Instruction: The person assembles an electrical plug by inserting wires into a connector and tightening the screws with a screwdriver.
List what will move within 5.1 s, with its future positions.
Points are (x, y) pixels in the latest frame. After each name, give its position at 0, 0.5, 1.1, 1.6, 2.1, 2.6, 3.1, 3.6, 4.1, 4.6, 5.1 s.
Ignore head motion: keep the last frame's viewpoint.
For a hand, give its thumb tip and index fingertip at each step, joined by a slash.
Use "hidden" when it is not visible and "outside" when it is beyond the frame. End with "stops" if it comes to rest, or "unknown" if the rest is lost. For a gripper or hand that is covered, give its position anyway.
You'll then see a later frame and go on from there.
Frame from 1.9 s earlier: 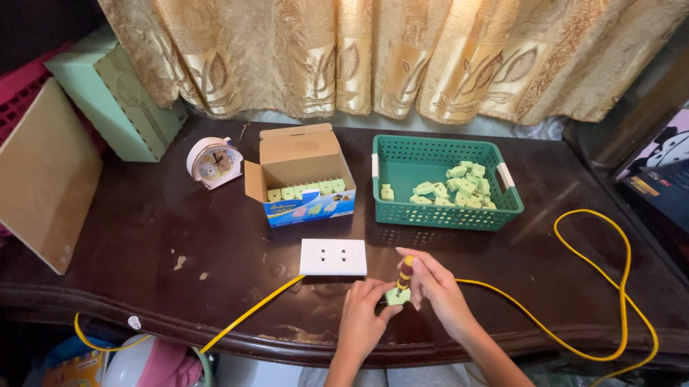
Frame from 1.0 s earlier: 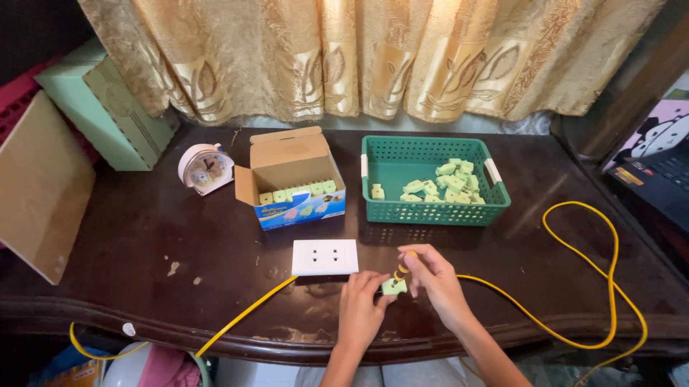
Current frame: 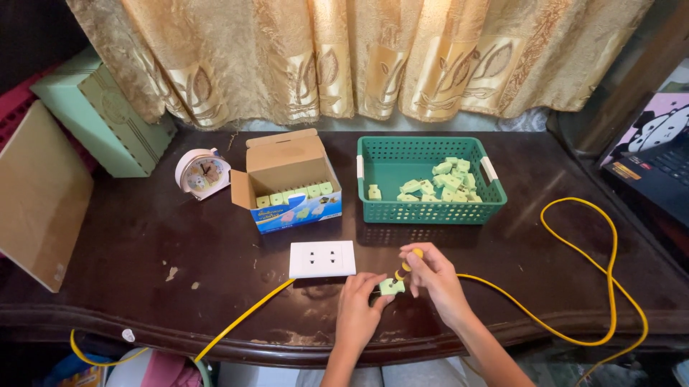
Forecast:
yellow and maroon screwdriver: (406, 267) (405, 267) (409, 264) (414, 262) (420, 268) (418, 270) (414, 279) (411, 265) (414, 262) (423, 259) (425, 252)
light green plug cover half: (392, 286) (395, 284) (395, 284) (394, 283) (391, 303) (375, 286) (372, 283) (377, 285) (390, 289) stops
light green plug base half: (392, 291) (395, 289) (394, 289) (394, 289) (391, 309) (375, 292) (373, 289) (377, 291) (390, 294) stops
small screw: hidden hidden hidden (394, 283) (390, 293) (386, 303) (386, 303) (382, 268) (385, 265) (382, 262) (379, 259)
brass plug prong: hidden hidden hidden hidden (373, 302) (357, 289) hidden hidden hidden hidden hidden
brass plug prong: hidden hidden hidden hidden (373, 308) (359, 295) hidden hidden hidden hidden hidden
left hand: (391, 297)/(387, 276) (395, 296)/(389, 275) (395, 296)/(389, 273) (394, 294)/(388, 269) (391, 315)/(376, 271) (374, 296)/(359, 265) (371, 293)/(357, 263) (376, 298)/(365, 269) (411, 295)/(390, 271) (408, 287)/(387, 260) (396, 310)/(383, 277)
right hand: (409, 256)/(402, 253) (412, 256)/(404, 252) (419, 247)/(404, 242) (423, 243)/(415, 246) (442, 245)/(427, 251) (442, 251)/(426, 254) (432, 256)/(418, 263) (433, 255)/(421, 252) (437, 254)/(425, 252) (450, 251)/(435, 251) (427, 263)/(432, 261)

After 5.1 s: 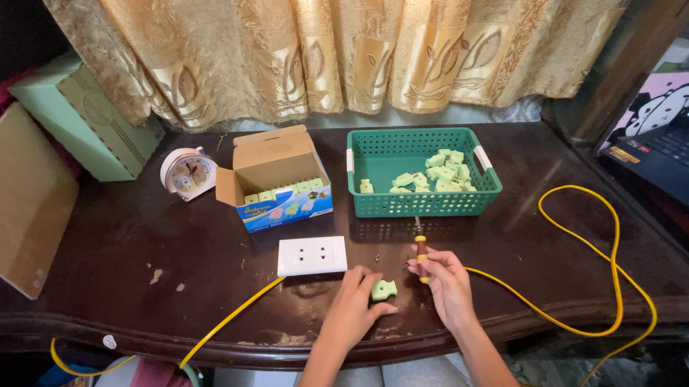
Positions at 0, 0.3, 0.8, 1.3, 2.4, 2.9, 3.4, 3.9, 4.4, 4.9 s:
yellow and maroon screwdriver: (421, 250) (421, 254) (422, 256) (422, 256) (416, 259) (399, 269) (392, 271) stops
light green plug base half: (383, 295) (381, 283) (386, 287) (381, 280) (375, 275) stops
brass plug prong: hidden hidden hidden hidden (363, 268) (364, 259) (354, 255) (358, 257) stops
left hand: (394, 309)/(380, 277) (389, 290)/(379, 269) (395, 295)/(386, 272) (391, 289)/(375, 270) (361, 267)/(361, 271) (359, 265)/(358, 261) (349, 263)/(350, 255) (356, 263)/(357, 255) (357, 264)/(359, 257) (362, 266)/(363, 262)
right hand: (423, 261)/(429, 259) (421, 265)/(426, 256) (420, 264)/(427, 255) (420, 265)/(427, 255) (417, 257)/(405, 254) (389, 269)/(385, 270) (380, 272)/(384, 270) (380, 273)/(381, 270) (380, 272)/(381, 266) (381, 273)/(386, 264)

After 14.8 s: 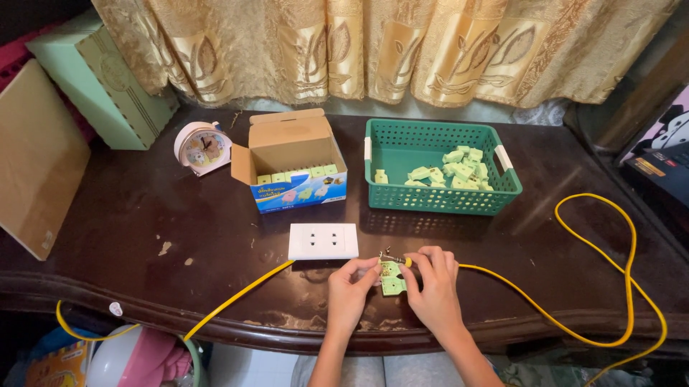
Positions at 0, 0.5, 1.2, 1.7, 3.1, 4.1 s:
brass plug prong: (380, 256) (381, 256) (380, 257) (380, 256) (366, 261) hidden
brass plug prong: hidden hidden hidden hidden (375, 276) (376, 251)
left hand: (379, 267)/(381, 262) (379, 267)/(381, 262) (378, 268)/(381, 263) (378, 267)/(381, 262) (368, 271)/(370, 272) (371, 256)/(370, 249)

